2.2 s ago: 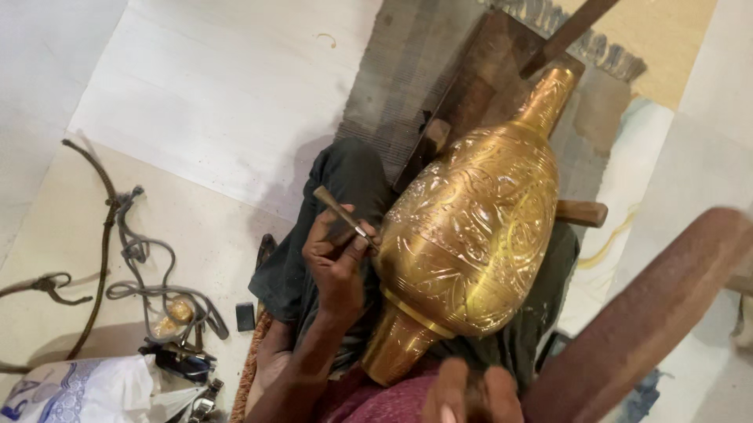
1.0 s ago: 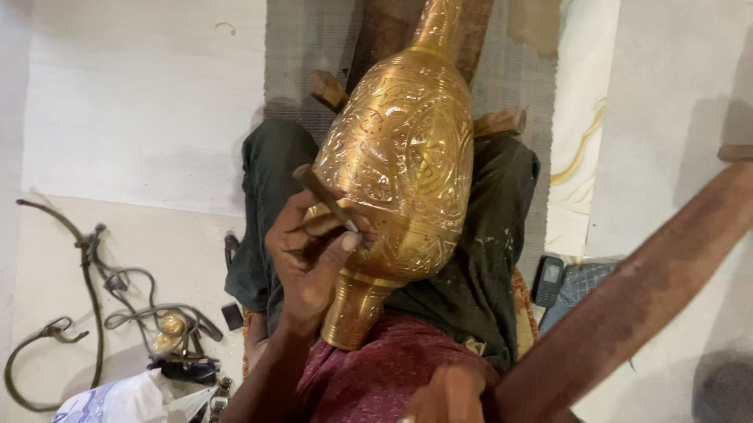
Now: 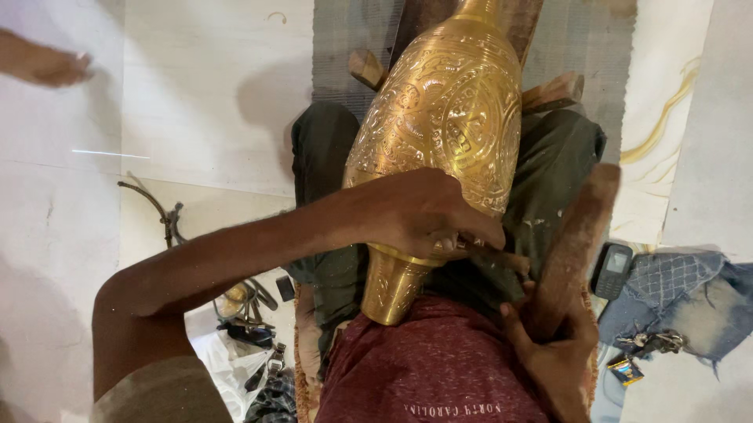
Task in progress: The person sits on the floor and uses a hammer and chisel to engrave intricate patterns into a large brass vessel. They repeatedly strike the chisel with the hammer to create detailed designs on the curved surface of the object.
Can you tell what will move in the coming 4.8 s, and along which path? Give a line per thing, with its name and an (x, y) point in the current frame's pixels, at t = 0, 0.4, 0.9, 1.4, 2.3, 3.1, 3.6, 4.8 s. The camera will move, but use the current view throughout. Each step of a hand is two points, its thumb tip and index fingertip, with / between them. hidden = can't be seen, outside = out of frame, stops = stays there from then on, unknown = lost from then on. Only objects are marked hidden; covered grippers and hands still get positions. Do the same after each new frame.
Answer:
metal chisel: (492, 255) (495, 260) (498, 266) (499, 270) (497, 271) (496, 272) (496, 267) (497, 264)
wooden mallet stick: (571, 253) (614, 298) (650, 331) (603, 305) (576, 293) (566, 291) (639, 343) (647, 330)
left hand: (464, 253)/(503, 242) (457, 245)/(502, 245) (464, 242)/(503, 257) (468, 240)/(506, 261) (471, 247)/(503, 262) (467, 245)/(502, 263) (454, 254)/(496, 258) (458, 251)/(492, 252)
right hand: (509, 308)/(531, 295) (515, 315)/(535, 311) (522, 315)/(542, 310) (520, 311)/(546, 317) (512, 312)/(538, 299) (516, 304)/(547, 303) (514, 299)/(533, 290) (518, 298)/(536, 292)

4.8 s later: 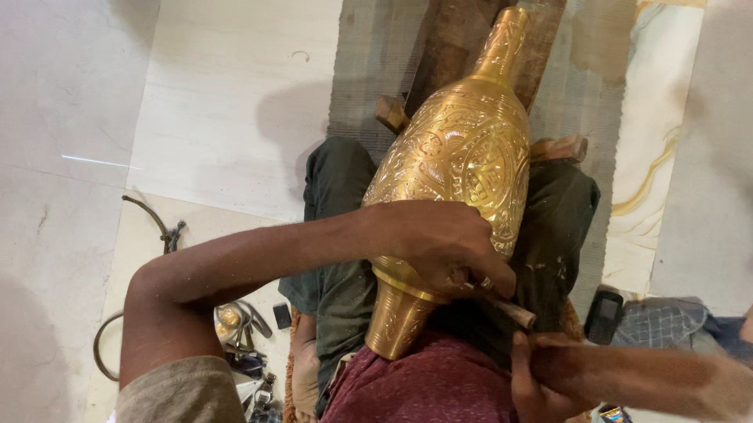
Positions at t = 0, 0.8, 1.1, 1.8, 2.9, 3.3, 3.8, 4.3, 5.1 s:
metal chisel: (502, 305) (501, 305) (501, 307) (499, 304) (495, 267) (495, 278) (496, 283) (499, 287) (500, 294)
wooden mallet stick: (641, 380) (638, 378) (606, 354) (635, 374) (559, 300) (655, 344) (652, 334) (578, 305) (585, 329)
left hand: (464, 289)/(497, 293) (461, 287)/(503, 296) (465, 291)/(503, 299) (458, 280)/(503, 291) (457, 285)/(497, 260) (461, 290)/(501, 265) (468, 288)/(501, 279) (465, 284)/(511, 278) (457, 283)/(506, 283)
right hand: (515, 339)/(532, 335) (518, 337)/(538, 338) (516, 337)/(537, 343) (520, 332)/(545, 329) (502, 335)/(522, 325) (543, 333)/(569, 325) (541, 332)/(560, 324) (540, 339)/(555, 334) (536, 335)/(561, 336)

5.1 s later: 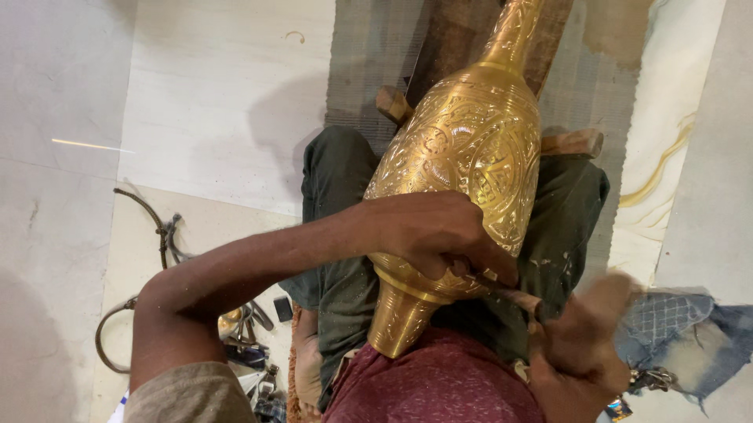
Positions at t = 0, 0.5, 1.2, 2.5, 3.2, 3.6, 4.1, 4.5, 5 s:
wooden mallet stick: (588, 323) (640, 395) (654, 387) (559, 308) (561, 301) (652, 373) (655, 387) (553, 317) (618, 353)
left hand: (461, 280)/(512, 281) (464, 284)/(512, 287) (461, 273)/(513, 286) (462, 274)/(510, 279) (460, 266)/(508, 279) (458, 264)/(512, 278) (449, 262)/(505, 272) (452, 269)/(507, 274) (452, 268)/(509, 273)
right hand: (539, 328)/(564, 330) (533, 339)/(549, 334) (533, 337)/(546, 338) (534, 326)/(534, 331) (529, 325)/(556, 312) (535, 336)/(562, 327) (531, 326)/(543, 320) (528, 336)/(555, 319) (537, 331)/(551, 328)

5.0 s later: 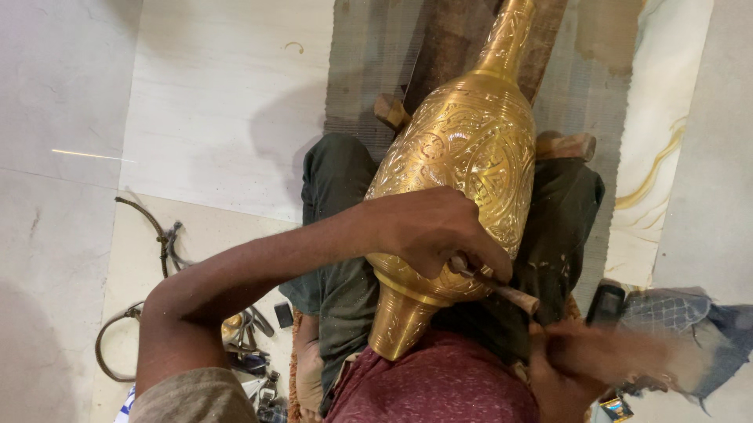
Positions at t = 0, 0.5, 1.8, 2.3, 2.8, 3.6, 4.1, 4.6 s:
metal chisel: (502, 290) (490, 283) (492, 278) (490, 277) (490, 276) (475, 197) (462, 223) (491, 277)
wooden mallet stick: (618, 355) (545, 319) (553, 309) (561, 311) (636, 360) (627, 367) (539, 304) (614, 352)
left hand: (451, 271)/(507, 275) (445, 271)/(502, 273) (444, 261)/(506, 264) (440, 260)/(501, 266) (444, 257)/(499, 260) (462, 225)/(487, 194) (455, 258)/(466, 213) (461, 288)/(500, 265)
right hand: (537, 333)/(551, 330) (536, 331)/(557, 328) (551, 330)/(578, 321) (542, 334)/(566, 334) (562, 328)/(585, 328) (513, 338)/(535, 334) (473, 344)/(488, 324) (492, 320)/(513, 310)

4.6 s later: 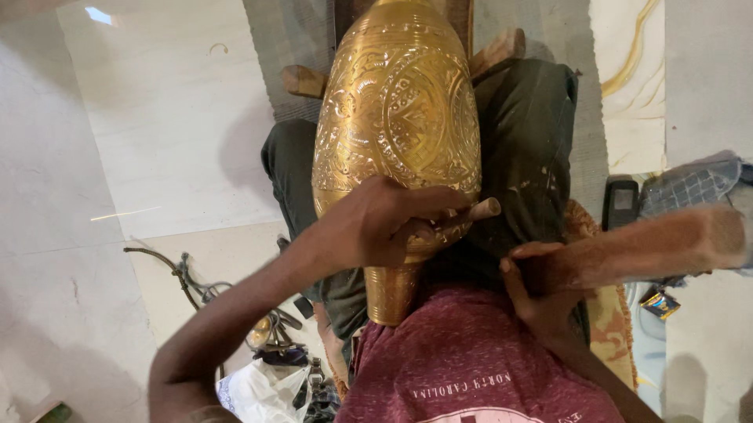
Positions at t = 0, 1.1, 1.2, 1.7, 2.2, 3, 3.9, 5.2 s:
metal chisel: (466, 216) (468, 263) (468, 263) (466, 262) (468, 261) (472, 258) (476, 254) (486, 243)
wooden mallet stick: (629, 250) (617, 334) (615, 338) (520, 293) (549, 301) (646, 332) (652, 311) (548, 235)
left hand: (440, 235)/(471, 201) (442, 226)/(487, 248) (443, 229)/(486, 248) (445, 232)/(486, 250) (435, 232)/(477, 250) (435, 236)/(475, 247) (436, 232)/(482, 242) (438, 237)/(491, 232)
right hand: (498, 255)/(516, 239) (504, 272)/(517, 270) (498, 269)/(519, 266) (510, 277)/(513, 265) (511, 269)/(536, 266) (507, 260)/(515, 269) (508, 257)/(521, 259) (516, 255)/(529, 255)

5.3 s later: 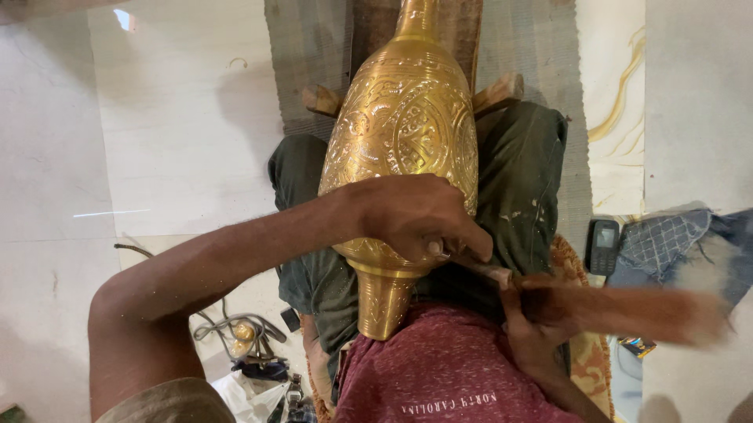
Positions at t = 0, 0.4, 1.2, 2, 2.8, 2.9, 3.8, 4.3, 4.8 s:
wooden mallet stick: (624, 311) (544, 276) (597, 296) (642, 340) (527, 272) (606, 325) (545, 284) (603, 293) (577, 278)
left hand: (435, 256)/(486, 255) (432, 252)/(485, 255) (434, 247)/(486, 253) (428, 246)/(482, 248) (431, 238)/(485, 250) (430, 240)/(483, 251) (430, 243)/(484, 252) stops
right hand: (509, 283)/(523, 282) (502, 278)/(521, 281) (501, 280)/(514, 276) (504, 275)/(518, 274) (501, 280)/(510, 294) (501, 278)/(509, 291) (499, 288)/(514, 282) stops

